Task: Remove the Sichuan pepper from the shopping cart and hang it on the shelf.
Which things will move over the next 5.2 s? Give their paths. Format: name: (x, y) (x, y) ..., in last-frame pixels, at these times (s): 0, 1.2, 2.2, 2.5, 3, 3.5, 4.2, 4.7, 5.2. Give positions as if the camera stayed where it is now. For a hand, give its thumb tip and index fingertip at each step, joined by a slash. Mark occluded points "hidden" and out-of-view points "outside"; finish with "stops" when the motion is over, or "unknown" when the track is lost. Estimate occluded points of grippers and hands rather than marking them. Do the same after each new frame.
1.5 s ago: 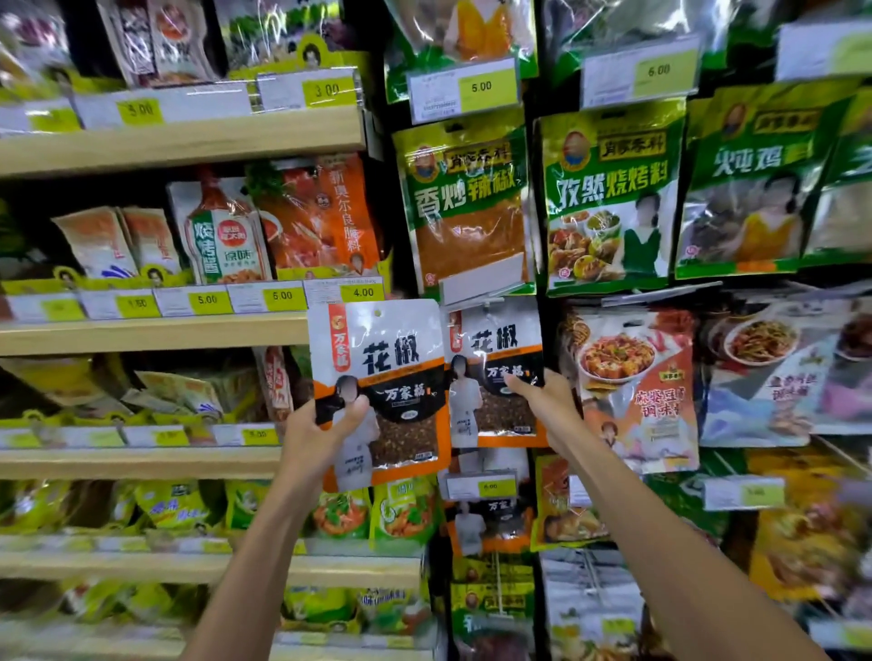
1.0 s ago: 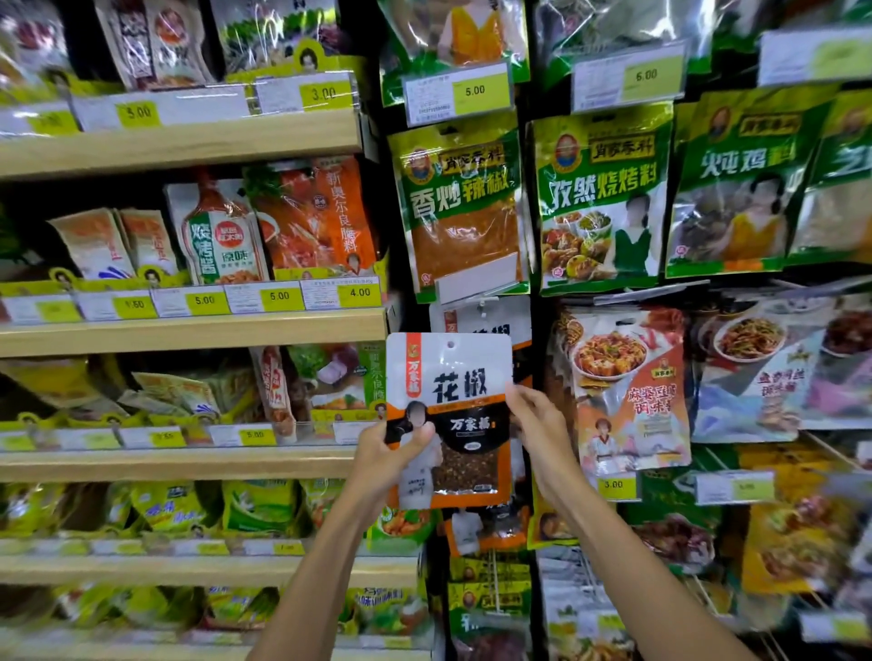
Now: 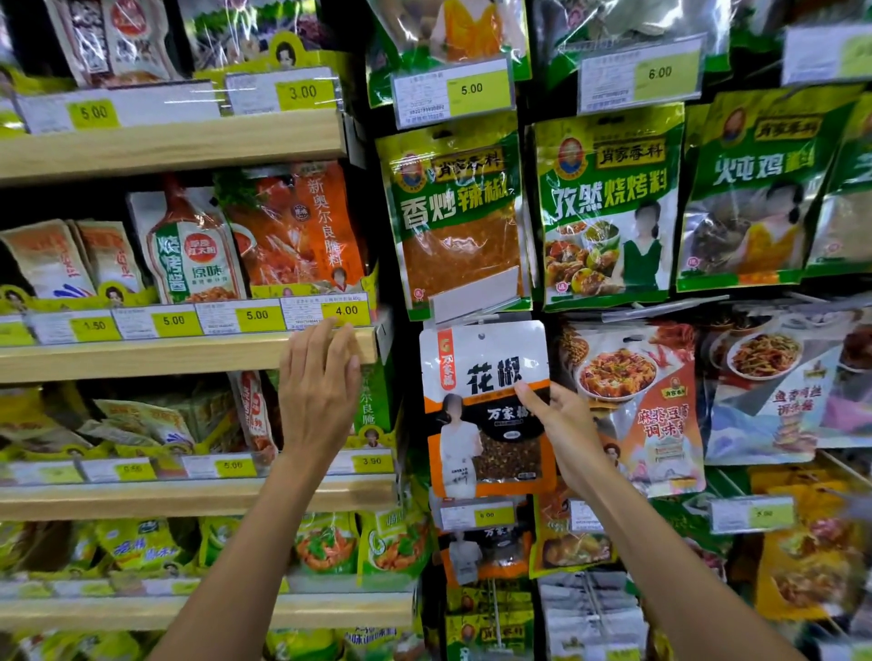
white and orange Sichuan pepper packet: (488, 409) (487, 364) stops
left hand: (349, 349)/(341, 324) (356, 372)/(352, 341) outside outside outside outside outside outside outside
right hand: (517, 381)/(508, 397) (523, 390)/(542, 379) outside unknown

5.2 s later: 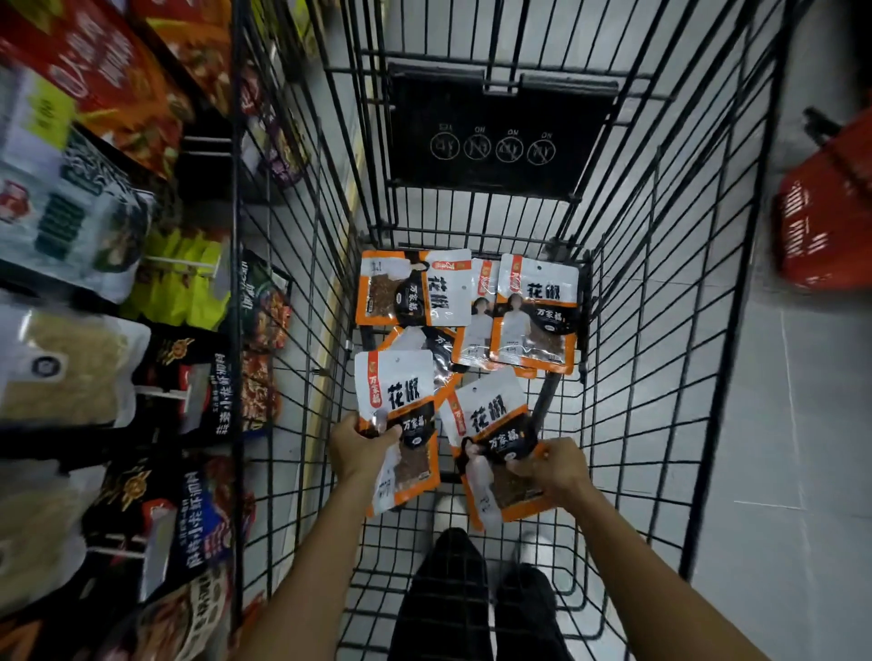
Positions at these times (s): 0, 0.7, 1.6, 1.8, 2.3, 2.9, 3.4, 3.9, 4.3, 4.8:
white and orange Sichuan pepper packet: (497, 447) (527, 589) hidden hidden hidden hidden hidden hidden hidden hidden
white and orange Sichuan pepper packet: (398, 427) outside hidden hidden hidden hidden hidden hidden hidden hidden
left hand: (399, 430)/(383, 422) outside unknown
right hand: (507, 468)/(521, 471) (528, 581)/(509, 528) unknown

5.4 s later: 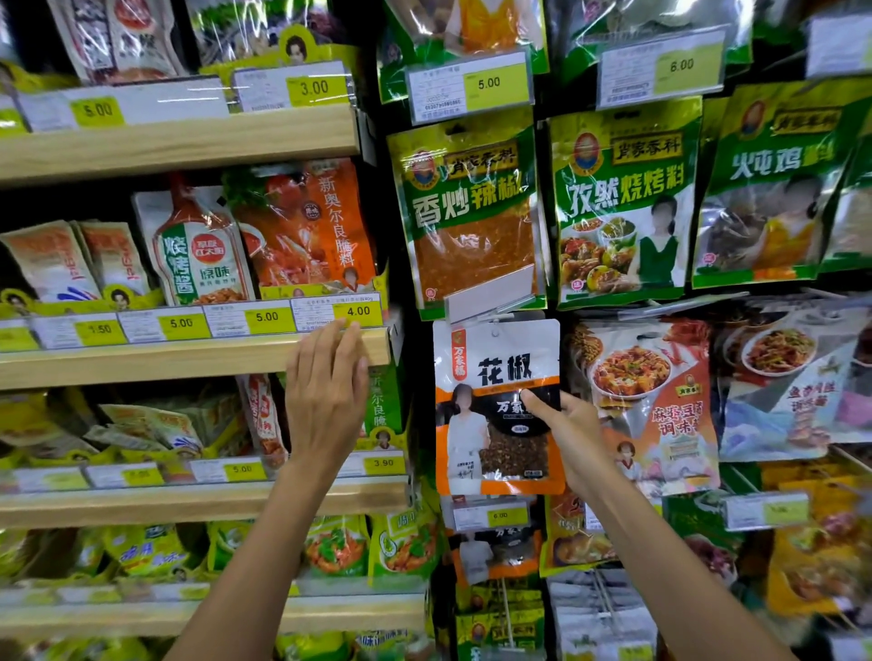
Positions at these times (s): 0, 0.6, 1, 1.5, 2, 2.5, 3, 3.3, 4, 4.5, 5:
white and orange Sichuan pepper packet: (499, 406) (490, 385) (493, 399) stops
left hand: (354, 349)/(346, 320) (356, 350)/(347, 322) (396, 381)/(391, 354) outside outside outside outside outside outside outside outside
right hand: (521, 391)/(517, 389) (511, 372)/(512, 381) (555, 424)/(568, 407) outside unknown

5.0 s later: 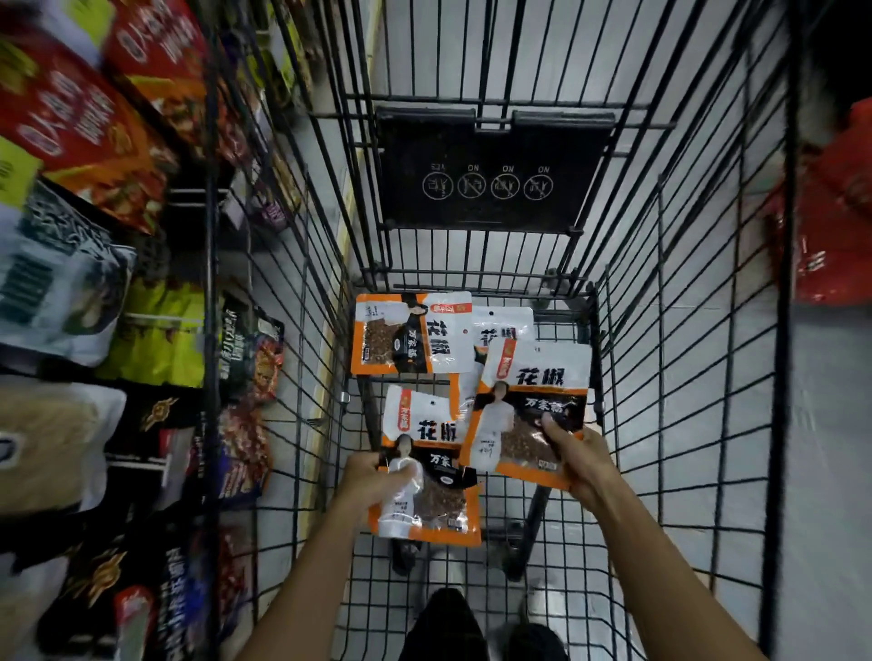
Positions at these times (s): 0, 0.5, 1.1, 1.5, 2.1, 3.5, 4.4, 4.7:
white and orange Sichuan pepper packet: (527, 412) (542, 444) hidden hidden hidden hidden hidden hidden
white and orange Sichuan pepper packet: (428, 465) (372, 512) hidden hidden hidden hidden hidden hidden
left hand: (413, 472)/(405, 462) (354, 535)/(320, 505) unknown
right hand: (539, 420)/(540, 427) (567, 453)/(555, 464) unknown

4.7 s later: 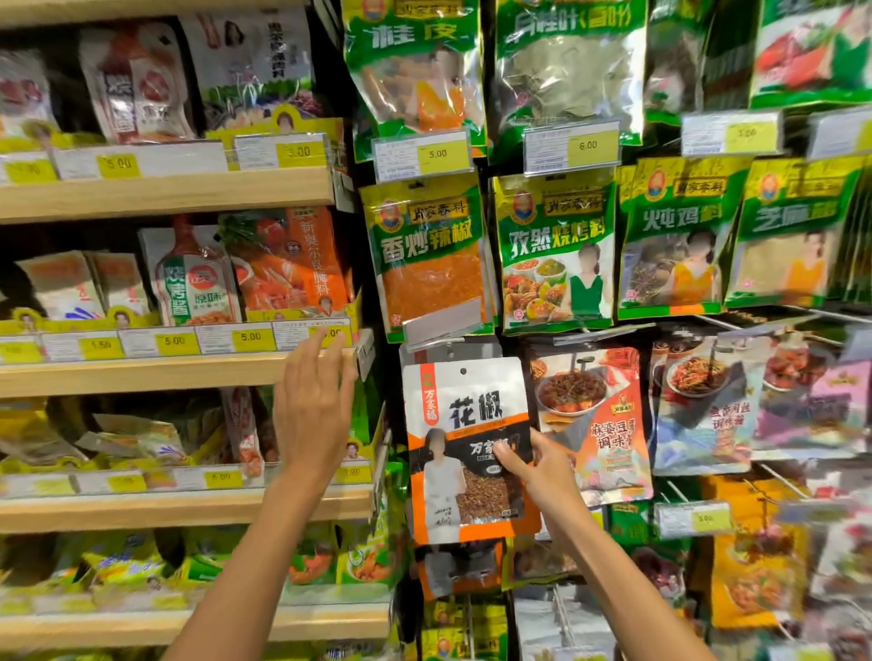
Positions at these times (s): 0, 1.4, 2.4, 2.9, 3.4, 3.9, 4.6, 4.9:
white and orange Sichuan pepper packet: (471, 450) (460, 384) stops
left hand: (345, 370)/(332, 340) (349, 384)/(339, 354) outside outside outside outside outside outside
right hand: (492, 442)/(492, 437) (507, 444)/(516, 428) outside outside outside outside outside outside

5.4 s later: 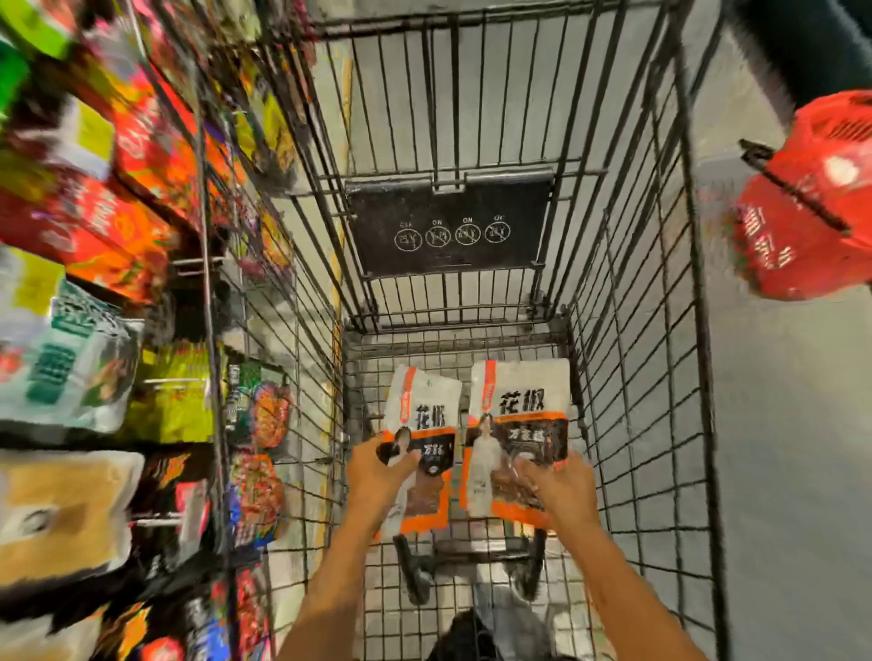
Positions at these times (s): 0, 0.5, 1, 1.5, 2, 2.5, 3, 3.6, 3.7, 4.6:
white and orange Sichuan pepper packet: (416, 450) outside hidden hidden hidden hidden hidden hidden hidden hidden
white and orange Sichuan pepper packet: (518, 440) (475, 507) hidden hidden hidden hidden hidden hidden hidden hidden
left hand: (416, 451)/(407, 452) outside/(135, 652) unknown
right hand: (515, 462)/(525, 456) (498, 515)/(519, 498) unknown

